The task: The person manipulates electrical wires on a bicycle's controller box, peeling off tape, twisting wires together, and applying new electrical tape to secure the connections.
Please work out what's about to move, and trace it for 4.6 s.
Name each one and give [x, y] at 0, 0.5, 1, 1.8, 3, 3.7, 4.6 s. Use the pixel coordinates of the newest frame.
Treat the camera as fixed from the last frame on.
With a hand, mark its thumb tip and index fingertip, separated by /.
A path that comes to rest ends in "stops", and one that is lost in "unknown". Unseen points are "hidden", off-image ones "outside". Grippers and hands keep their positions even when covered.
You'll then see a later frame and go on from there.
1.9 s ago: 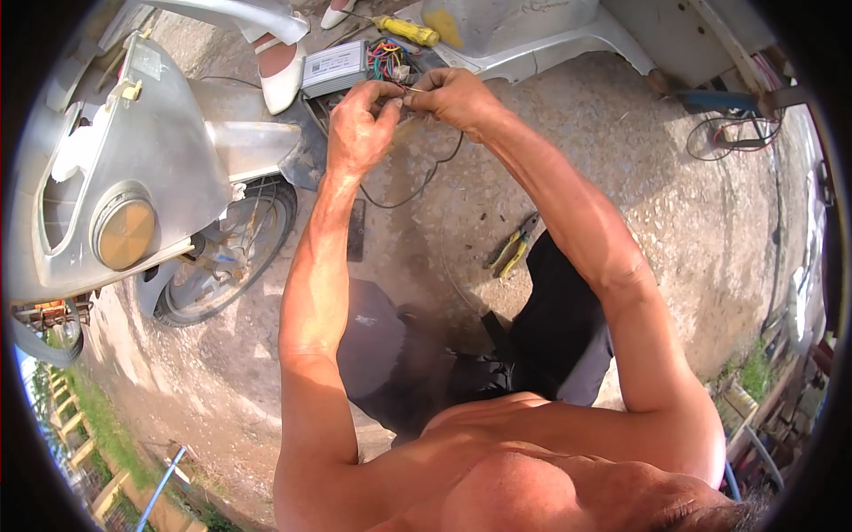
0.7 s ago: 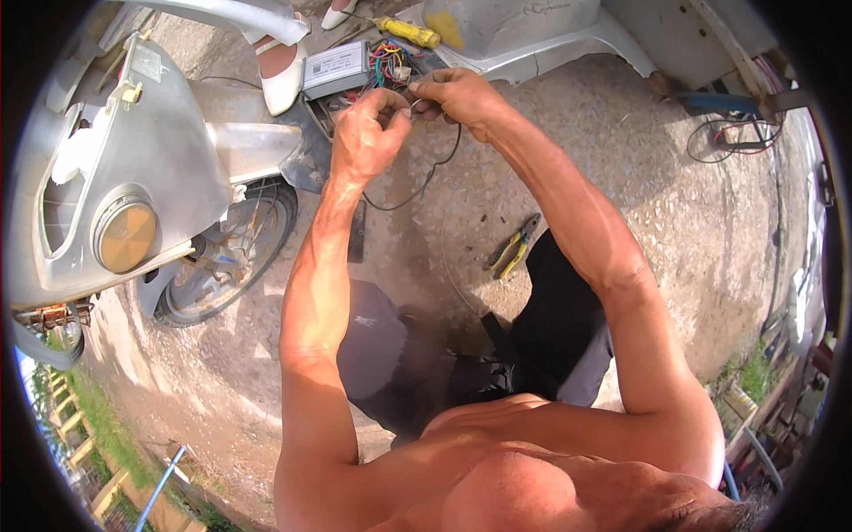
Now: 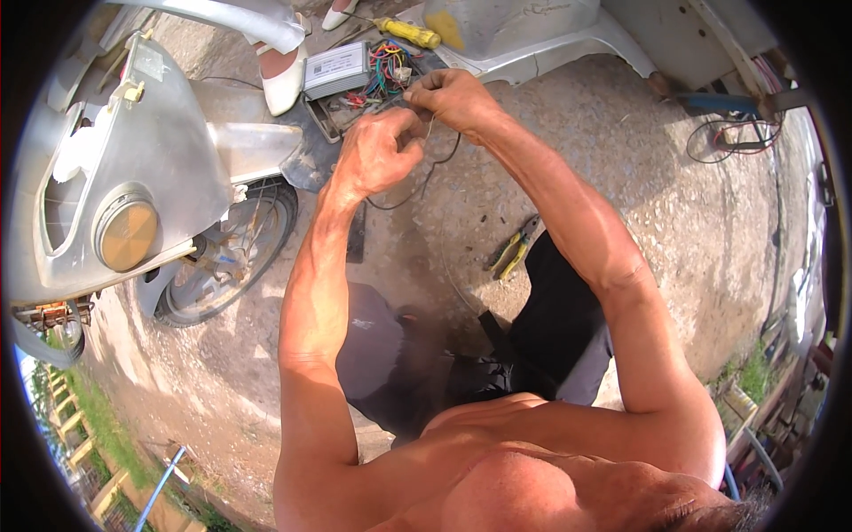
black electrical tape roll: hidden hidden hidden [408, 149] [427, 114] [426, 115] [436, 105]
black cable with red and yellow wire ends: [434, 162] [434, 162] [434, 165] [440, 159] [460, 180] [467, 188] [464, 179]
left hand: [416, 144]/[413, 134] [415, 144]/[414, 132] [425, 271]/[414, 252] [421, 178]/[397, 110] [442, 133]/[419, 84] [400, 93]/[413, 99] [415, 104]/[423, 91]
right hand: [404, 94]/[411, 97] [404, 89]/[410, 97] [404, 90]/[411, 102] [414, 91]/[412, 89] [443, 110]/[427, 123] [449, 103]/[430, 111] [451, 92]/[438, 102]

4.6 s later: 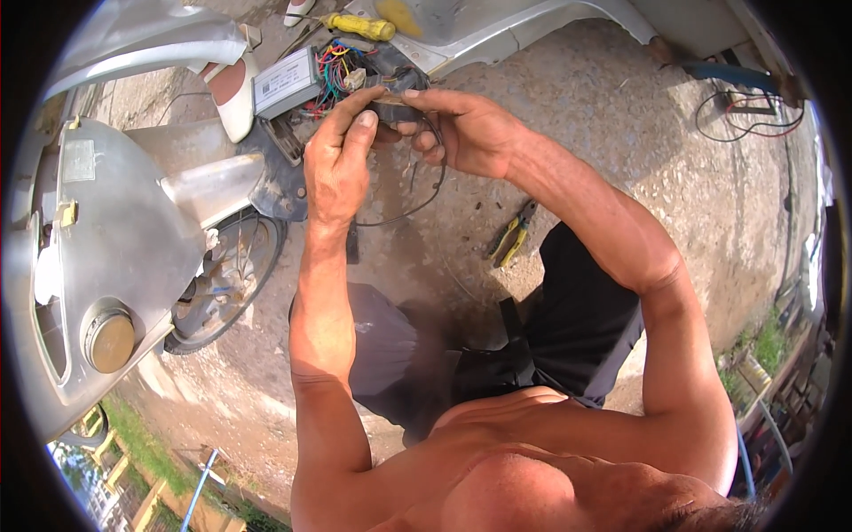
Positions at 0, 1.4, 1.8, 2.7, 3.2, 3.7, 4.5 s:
black cable with red and yellow wire ends: [438, 190] [425, 171] [434, 163] stops
left hand: [370, 116]/[379, 95] [376, 121]/[372, 109] [377, 138]/[367, 109] [380, 133]/[377, 116] [380, 129]/[375, 116] [379, 129]/[375, 119] [381, 129]/[380, 122]
right hand: [412, 91]/[399, 105] [397, 128]/[386, 101] [409, 137]/[392, 103] [403, 137]/[405, 119] [405, 142]/[402, 120] [404, 140]/[404, 122] [405, 140]/[410, 125]

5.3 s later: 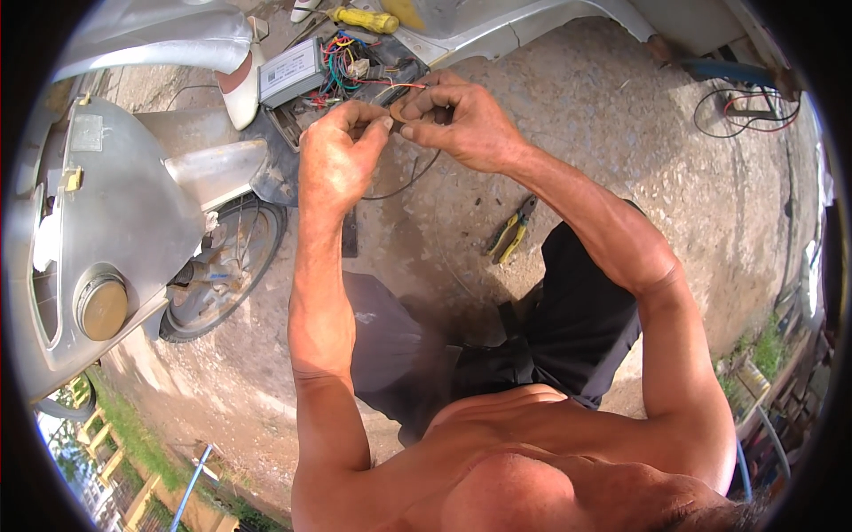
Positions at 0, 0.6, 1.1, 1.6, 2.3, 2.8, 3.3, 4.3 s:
black electrical tape roll: [402, 114] [400, 112] [401, 108] [403, 107] [401, 118] [393, 122] [398, 117] [352, 100]
left hand: [382, 122]/[381, 116] [379, 121]/[379, 115] [386, 127]/[380, 123] [372, 119]/[365, 114] [384, 131]/[378, 128] [355, 118]/[348, 115] [390, 116]/[385, 112] [335, 111]/[341, 104]
right hand: [404, 136]/[410, 120] [402, 131]/[406, 119] [408, 132]/[407, 113] [413, 133]/[409, 112] [414, 139]/[408, 120] [405, 141]/[408, 124] [407, 128]/[408, 111] [375, 101]/[379, 105]

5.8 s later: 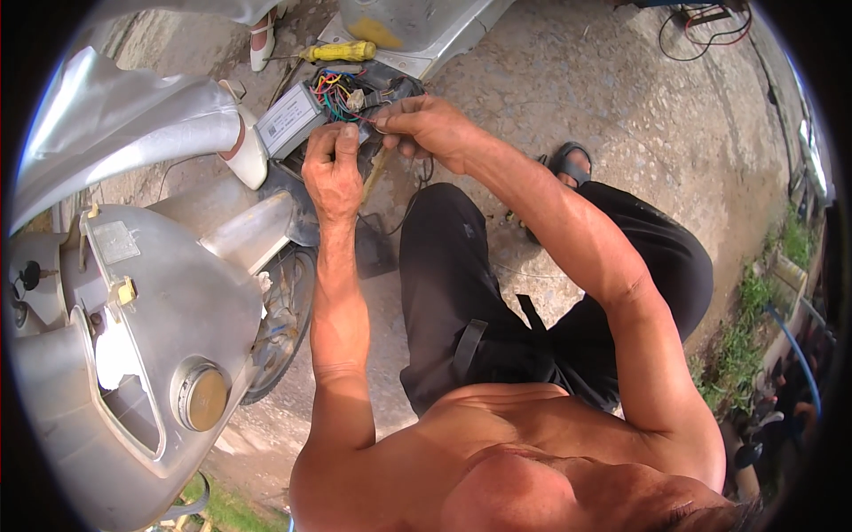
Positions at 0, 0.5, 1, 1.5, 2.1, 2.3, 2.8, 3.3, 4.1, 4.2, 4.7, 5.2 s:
black electrical tape roll: [359, 134] [359, 136] [357, 135] [372, 138] [353, 141] [361, 141] [363, 138] [362, 141] [361, 146] [366, 139] [370, 123] [389, 108]
black cable with red and yellow wire ends: [425, 176] [433, 175] [427, 178] [429, 178] [425, 181] [430, 181] [436, 178] [441, 178] [436, 180] [437, 181] [402, 230] [438, 189]
right hand: [379, 120]/[374, 125] [387, 139]/[387, 138] [383, 120]/[388, 122] [378, 124]/[383, 130] [378, 122]/[382, 130] [380, 123]/[383, 131] [380, 126]/[383, 129] [377, 128]/[384, 129] [375, 126]/[383, 129] [377, 129]/[386, 133] [387, 140]/[395, 129] [401, 122]/[407, 109]

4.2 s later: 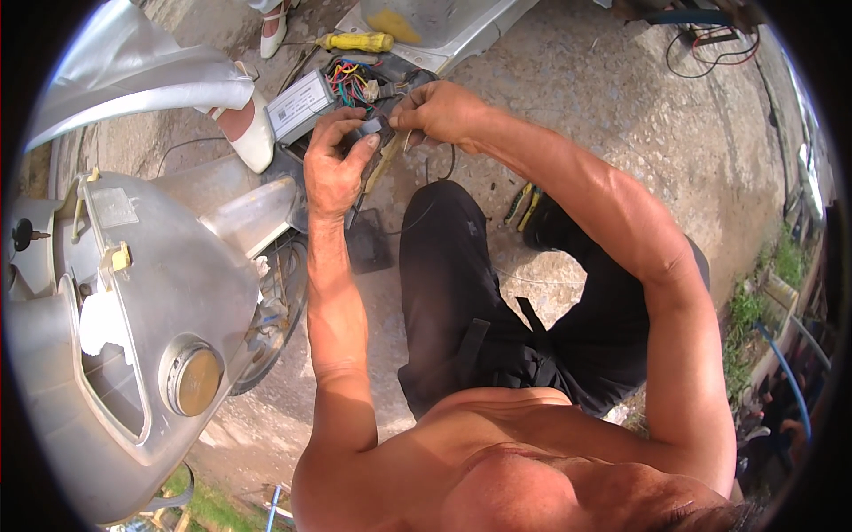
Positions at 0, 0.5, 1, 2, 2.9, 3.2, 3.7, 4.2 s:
black electrical tape roll: [375, 130] [382, 113] [401, 101] [368, 152] [402, 133] [385, 146] [412, 109] [407, 131]
black cable with red and yellow wire ends: [443, 177] [405, 222] [443, 185] [432, 188] [461, 179] [458, 183] [433, 193] [434, 184]
left hand: [376, 139]/[366, 124] [382, 89]/[352, 93] [406, 73]/[399, 73] [373, 144]/[361, 136] [377, 109]/[372, 107] [390, 142]/[381, 138] [411, 77]/[398, 74] [373, 86]/[373, 83]
right hand: [387, 121]/[395, 126] [397, 132]/[405, 122] [413, 116]/[419, 103] [414, 137]/[419, 133] [418, 128]/[421, 126] [415, 134]/[422, 136] [420, 137]/[424, 126] [422, 131]/[424, 121]

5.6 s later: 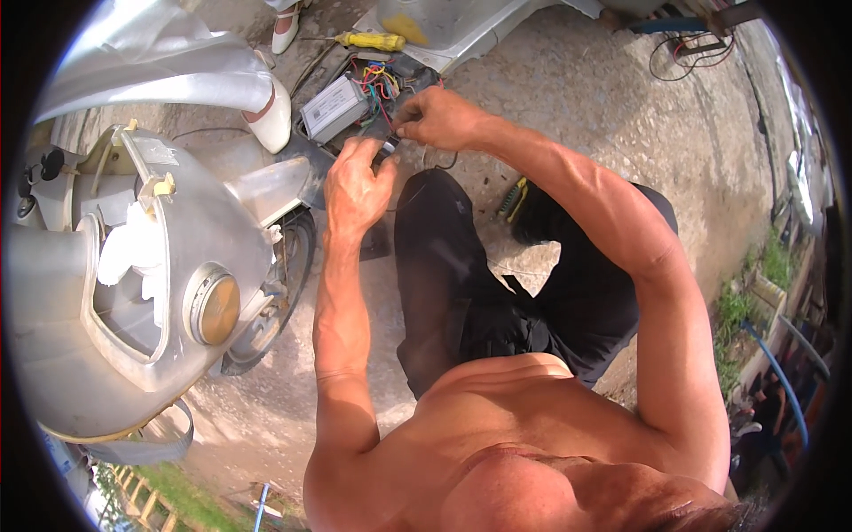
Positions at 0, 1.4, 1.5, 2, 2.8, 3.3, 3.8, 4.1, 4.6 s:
black electrical tape roll: [385, 150] [392, 154] [393, 152] [388, 149] [394, 153] [386, 152] [386, 141] [383, 143] [484, 234]
left hand: [389, 160]/[379, 142] [394, 169]/[382, 152] [395, 169]/[383, 152] [397, 157]/[382, 144] [401, 171]/[387, 168] [400, 148]/[389, 150] [393, 142]/[385, 141] [402, 139]/[394, 136] [502, 251]/[490, 221]
right hand: [400, 133]/[397, 127] [394, 135]/[396, 130] [396, 133]/[397, 129] [391, 133]/[402, 132] [395, 129]/[398, 134] [391, 124]/[400, 129] [392, 116]/[396, 122] [390, 128]/[399, 134] [387, 117]/[396, 123]

